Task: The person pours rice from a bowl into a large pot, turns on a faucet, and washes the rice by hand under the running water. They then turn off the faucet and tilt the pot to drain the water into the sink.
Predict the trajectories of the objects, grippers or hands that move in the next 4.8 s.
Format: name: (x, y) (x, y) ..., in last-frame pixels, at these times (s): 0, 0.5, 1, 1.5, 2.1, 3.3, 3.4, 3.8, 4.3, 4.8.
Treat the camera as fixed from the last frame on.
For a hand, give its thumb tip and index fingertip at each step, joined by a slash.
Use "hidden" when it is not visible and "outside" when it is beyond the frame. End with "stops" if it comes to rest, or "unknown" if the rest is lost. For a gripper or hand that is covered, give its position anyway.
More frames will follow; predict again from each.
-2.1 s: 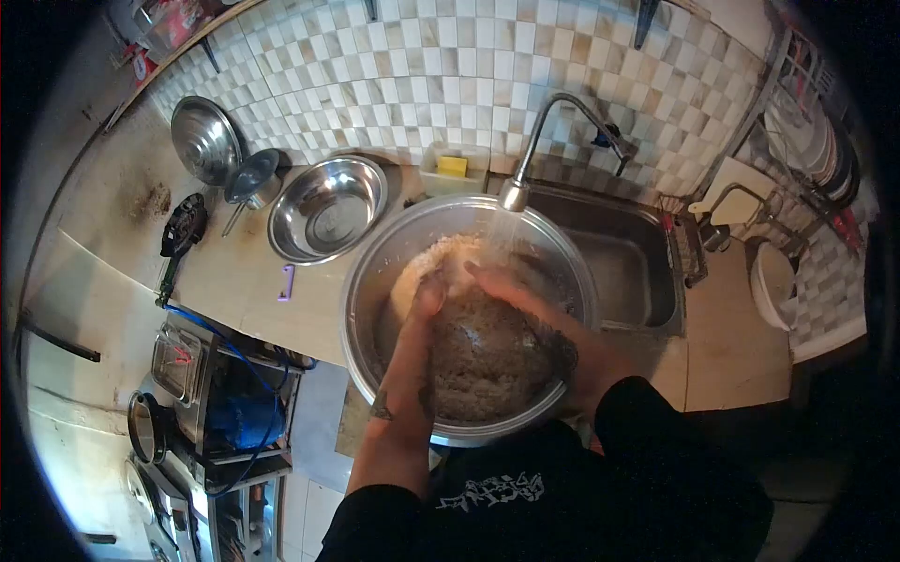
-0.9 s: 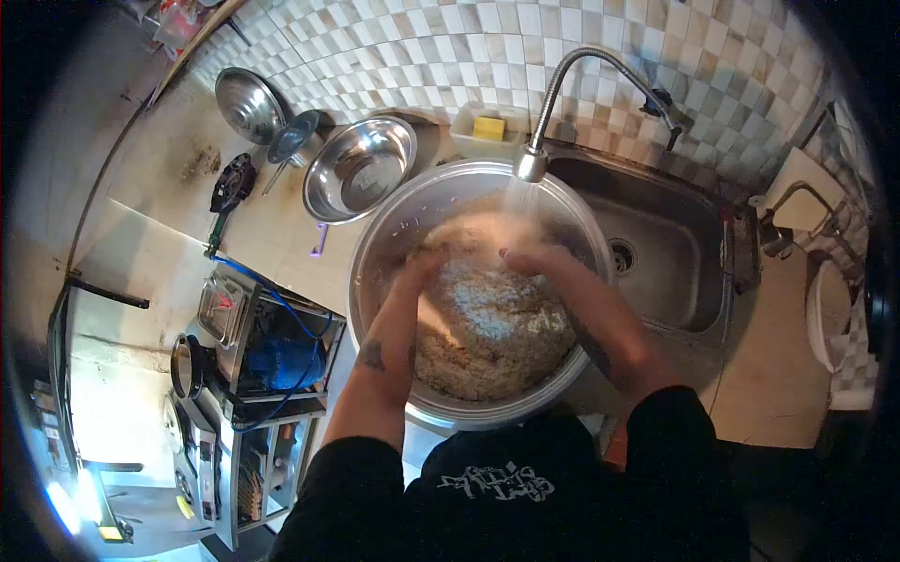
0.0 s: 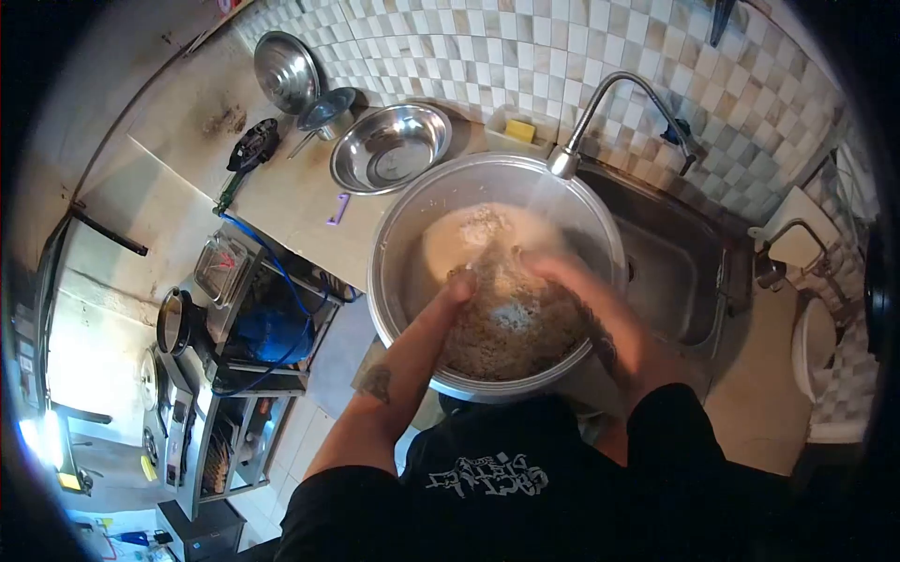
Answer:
left hand: (478, 273)/(480, 277) (469, 220)/(473, 223) (481, 240)/(493, 243) (463, 241)/(469, 242) (486, 210)/(497, 215) (472, 257)/(479, 254) (491, 256)/(502, 250) (480, 212)/(493, 208) (487, 229)/(494, 226) (492, 232)/(495, 227)
right hand: (518, 262)/(515, 265) (523, 238)/(528, 227) (500, 236)/(498, 237) (532, 240)/(536, 239) (506, 219)/(505, 216) (521, 249)/(526, 255) (510, 247)/(513, 256) (497, 209)/(499, 209) (508, 219)/(503, 214) (530, 217)/(530, 208)

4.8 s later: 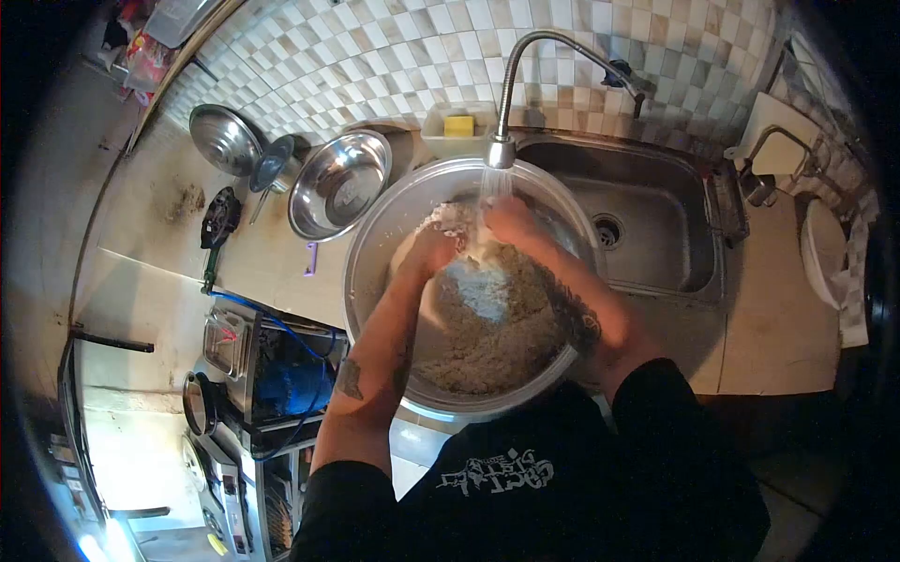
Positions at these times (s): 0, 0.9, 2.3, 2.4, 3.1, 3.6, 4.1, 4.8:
left hand: (452, 243)/(455, 237) (438, 261)/(441, 250) (485, 335)/(484, 327) (481, 308)/(477, 301) (427, 280)/(429, 269) (474, 282)/(468, 263) (516, 384)/(534, 364) (495, 307)/(501, 305)
right hand: (486, 216)/(485, 206) (460, 224)/(480, 229) (482, 217)/(479, 210) (476, 215)/(475, 212) (503, 248)/(510, 243) (466, 240)/(470, 249) (502, 239)/(503, 234) (489, 221)/(496, 217)

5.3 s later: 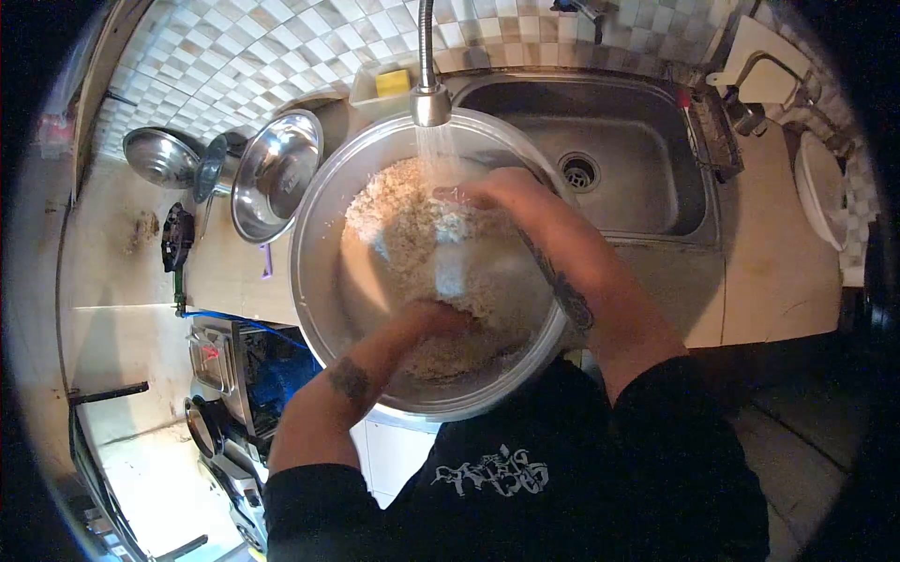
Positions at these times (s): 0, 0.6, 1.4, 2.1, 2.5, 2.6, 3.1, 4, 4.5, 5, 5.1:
wet white rice: (439, 260) (423, 246) (420, 240) (419, 240) (426, 246) (429, 242) (415, 247) (425, 244) (416, 261) (435, 268) (437, 262)
left hand: (471, 336)/(469, 319) (397, 248)/(402, 231) (403, 223)/(405, 215) (398, 206)/(403, 197) (403, 268)/(405, 260) (409, 259)/(420, 253) (412, 256)/(413, 251) (372, 257)/(378, 252) (401, 267)/(399, 256) (472, 334)/(482, 302) (470, 315)/(477, 286)
right hand: (439, 182)/(451, 177) (445, 199)/(461, 188) (423, 176)/(451, 173) (384, 185)/(402, 184) (465, 224)/(468, 224) (462, 228)/(458, 232) (427, 196)/(441, 189) (456, 222)/(455, 218) (395, 229)/(399, 216) (395, 207)/(384, 202) (409, 200)/(402, 196)

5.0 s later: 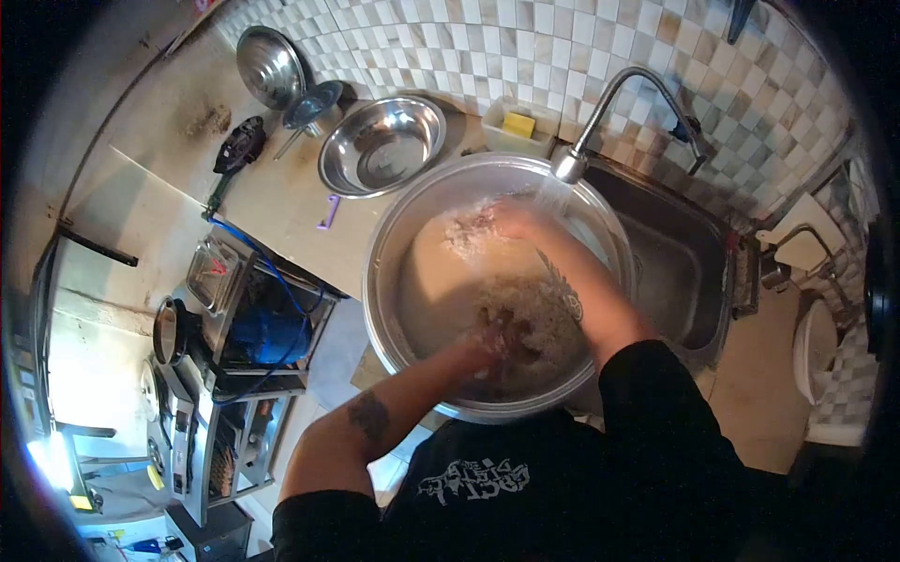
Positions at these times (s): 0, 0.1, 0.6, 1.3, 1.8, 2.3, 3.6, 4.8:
left hand: (512, 358)/(529, 336) (511, 343)/(524, 323) (523, 248)/(526, 234) (506, 267)/(508, 259) (510, 313)/(525, 309) (525, 363)/(529, 349) (502, 249)/(504, 247) (485, 220)/(506, 226)
right hand: (485, 228)/(476, 219) (500, 228)/(493, 222) (522, 243)/(525, 237) (511, 262)/(510, 253) (523, 240)/(533, 236) (537, 254)/(541, 245) (504, 244)/(504, 242) (499, 219)/(495, 215)

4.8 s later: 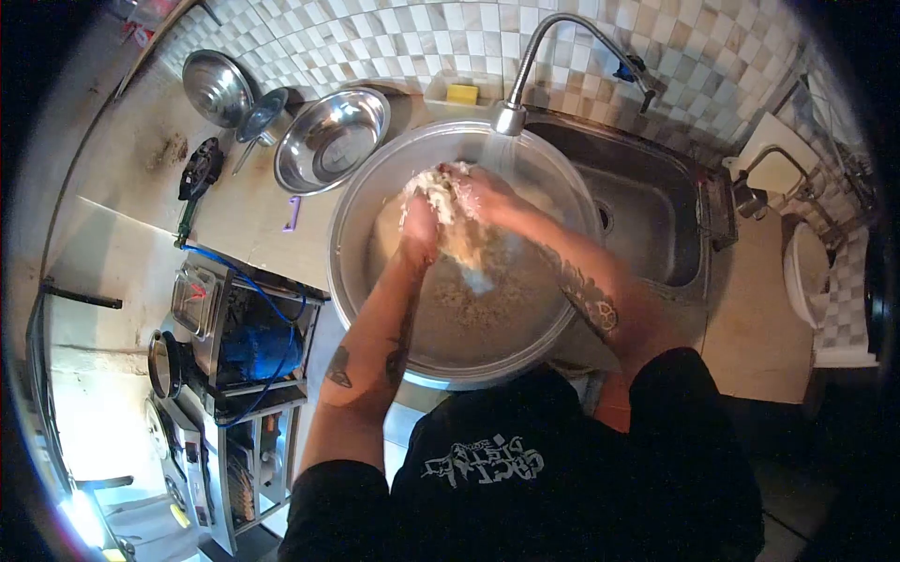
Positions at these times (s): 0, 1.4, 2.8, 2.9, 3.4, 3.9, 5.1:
wet white rice: (456, 242) (462, 245) (458, 237) (457, 238) (461, 236) (465, 233) (473, 254)
left hand: (432, 185)/(456, 188) (463, 234)/(453, 235) (497, 261)/(494, 255) (497, 261)/(494, 254) (498, 264)/(490, 256) (532, 212)/(516, 208) (459, 180)/(448, 178)
right hand: (447, 182)/(445, 181) (476, 196)/(478, 194) (467, 156)/(472, 168) (464, 147)/(472, 161) (488, 185)/(491, 170) (502, 82)/(493, 95) (565, 144)/(550, 146)

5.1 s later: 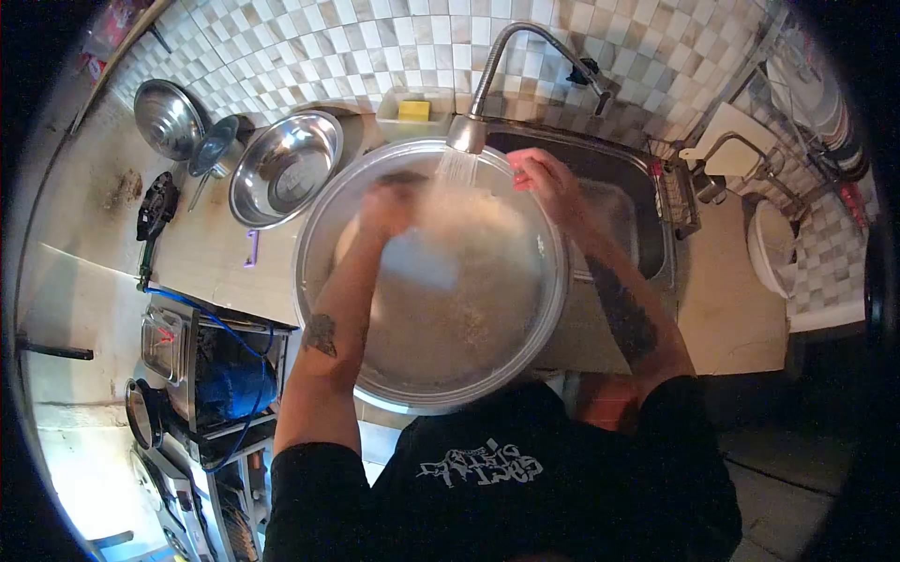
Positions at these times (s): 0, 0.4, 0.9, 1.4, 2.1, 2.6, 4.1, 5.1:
wet white rice: (439, 274) (438, 276) (437, 282) (436, 259) (422, 262) (414, 249) (426, 251) (426, 267)
left hand: (418, 201)/(406, 199) (521, 202)/(517, 199) (435, 362)/(459, 350) (421, 246)/(410, 225) (417, 232)/(416, 219) (380, 237)/(379, 235) (376, 224)/(381, 228) (367, 230)/(373, 237)
right hand: (526, 158)/(511, 160) (534, 163)/(516, 164) (529, 165)/(512, 167) (480, 221)/(486, 212) (415, 217)/(417, 227) (422, 208)/(423, 197) (452, 208)/(459, 207) (441, 221)/(440, 215)

